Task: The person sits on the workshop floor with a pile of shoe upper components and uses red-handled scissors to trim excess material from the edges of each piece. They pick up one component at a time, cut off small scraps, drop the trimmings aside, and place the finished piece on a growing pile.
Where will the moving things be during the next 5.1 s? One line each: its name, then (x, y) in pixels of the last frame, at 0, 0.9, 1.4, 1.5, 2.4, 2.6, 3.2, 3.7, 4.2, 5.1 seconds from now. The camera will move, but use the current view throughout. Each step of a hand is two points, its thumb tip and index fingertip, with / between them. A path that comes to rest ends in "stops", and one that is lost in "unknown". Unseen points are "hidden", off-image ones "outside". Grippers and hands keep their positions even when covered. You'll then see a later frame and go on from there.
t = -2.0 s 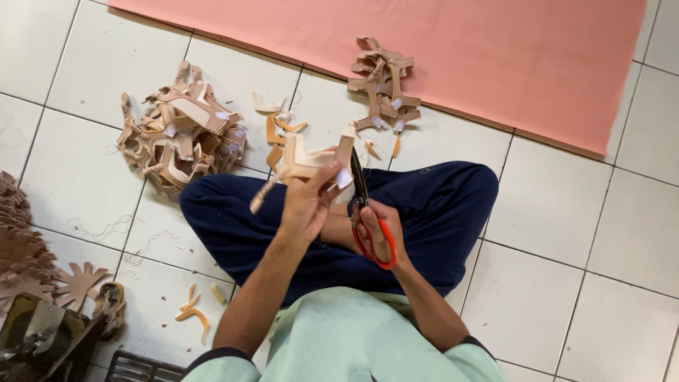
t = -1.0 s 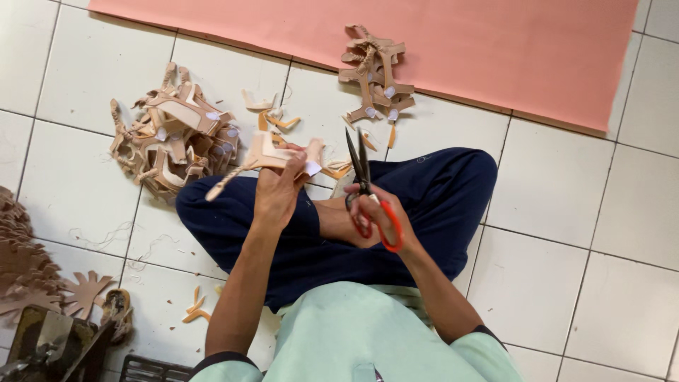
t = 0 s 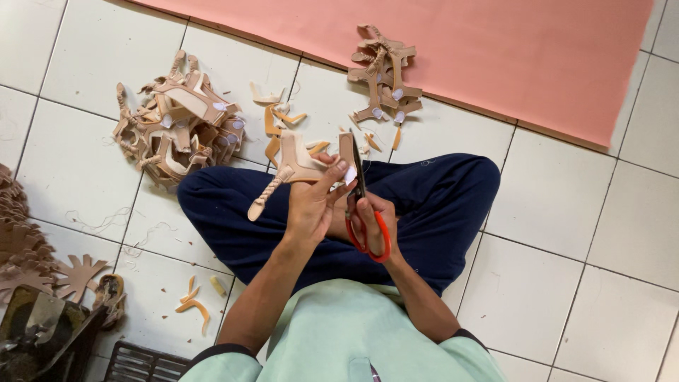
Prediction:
red-handled scissors: (362, 201) (367, 202) (352, 206) (353, 206) (350, 206) (351, 207) (352, 207) (352, 202) (355, 208) (342, 192)
tan sandal upper with braided strap: (306, 171) (296, 138) (327, 129) (328, 126) (314, 132) (320, 137) (312, 137) (322, 147) (321, 152) (311, 149)
left hand: (339, 166)/(331, 159) (297, 139)/(293, 122) (317, 149)/(310, 123) (318, 150)/(312, 125) (308, 153)/(305, 141) (311, 156)/(312, 136) (312, 154)/(314, 136) (323, 168)/(321, 135) (307, 154)/(308, 142) (292, 140)/(290, 129)
right hand: (364, 199)/(350, 212) (361, 204)/(354, 209) (349, 211)/(338, 215) (351, 210)/(342, 217) (349, 211)/(342, 221) (347, 213)/(341, 221) (353, 213)/(349, 227) (353, 204)/(348, 220) (354, 209)/(346, 224) (340, 193)/(337, 208)

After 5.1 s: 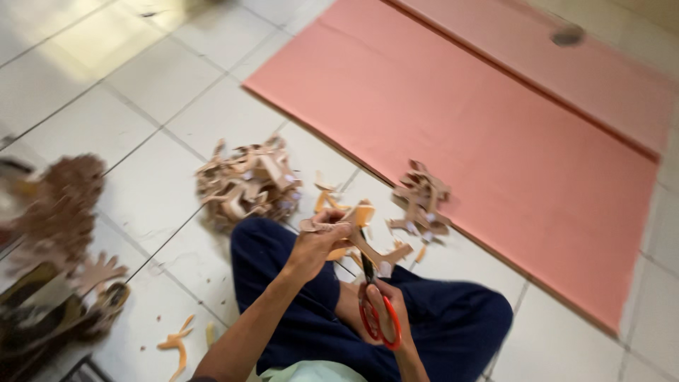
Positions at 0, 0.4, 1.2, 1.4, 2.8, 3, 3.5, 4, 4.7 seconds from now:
red-handled scissors: (370, 284) (362, 275) (364, 264) (366, 267) (378, 278) (381, 278) (384, 302) (380, 293) (383, 290)
tan sandal upper with braided strap: (359, 238) (352, 233) (351, 226) (354, 227) (377, 256) (375, 253) (361, 247) stops
left hand: (347, 226)/(348, 217) (341, 218)/(339, 207) (333, 211)/(336, 198) (335, 212)/(338, 200) (360, 245)/(362, 236) (358, 238)/(361, 229) (349, 238)/(348, 223) (347, 238)/(344, 226) (346, 239)/(347, 231)
right hand: (369, 284)/(360, 298) (365, 272)/(349, 283) (365, 264)/(352, 273) (365, 265)/(353, 275) (379, 278)/(362, 281) (382, 278)/(368, 285) (381, 305)/(369, 311) (375, 298)/(367, 307) (377, 293)/(367, 300)

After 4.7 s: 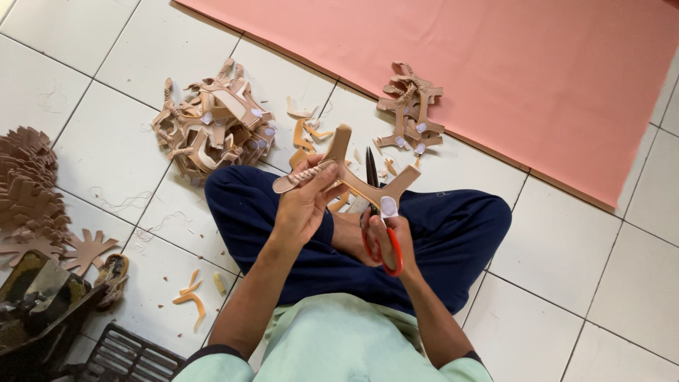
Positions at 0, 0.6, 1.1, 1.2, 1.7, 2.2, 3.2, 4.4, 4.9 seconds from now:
red-handled scissors: (377, 212) (381, 218) (375, 224) (375, 226) (374, 234) (368, 229) (370, 233) (382, 228) (388, 223)
tan sandal upper with braided strap: (347, 177) (321, 192) (325, 173) (324, 173) (325, 179) (333, 182) (340, 189) (349, 185) (355, 184)
left hand: (327, 168)/(329, 159) (323, 175)/(323, 166) (331, 180)/(325, 175) (333, 181)/(323, 177) (331, 187)/(311, 187) (329, 181)/(323, 172) (337, 192)/(338, 176) (356, 176)/(358, 167) (357, 187)/(363, 162)
right hand: (371, 217)/(363, 224) (373, 220)/(369, 225) (369, 233)/(365, 229) (366, 237)/(365, 232) (365, 244)/(373, 248) (366, 237)/(360, 243) (368, 236)/(364, 250) (392, 241)/(362, 234) (400, 229)/(371, 223)

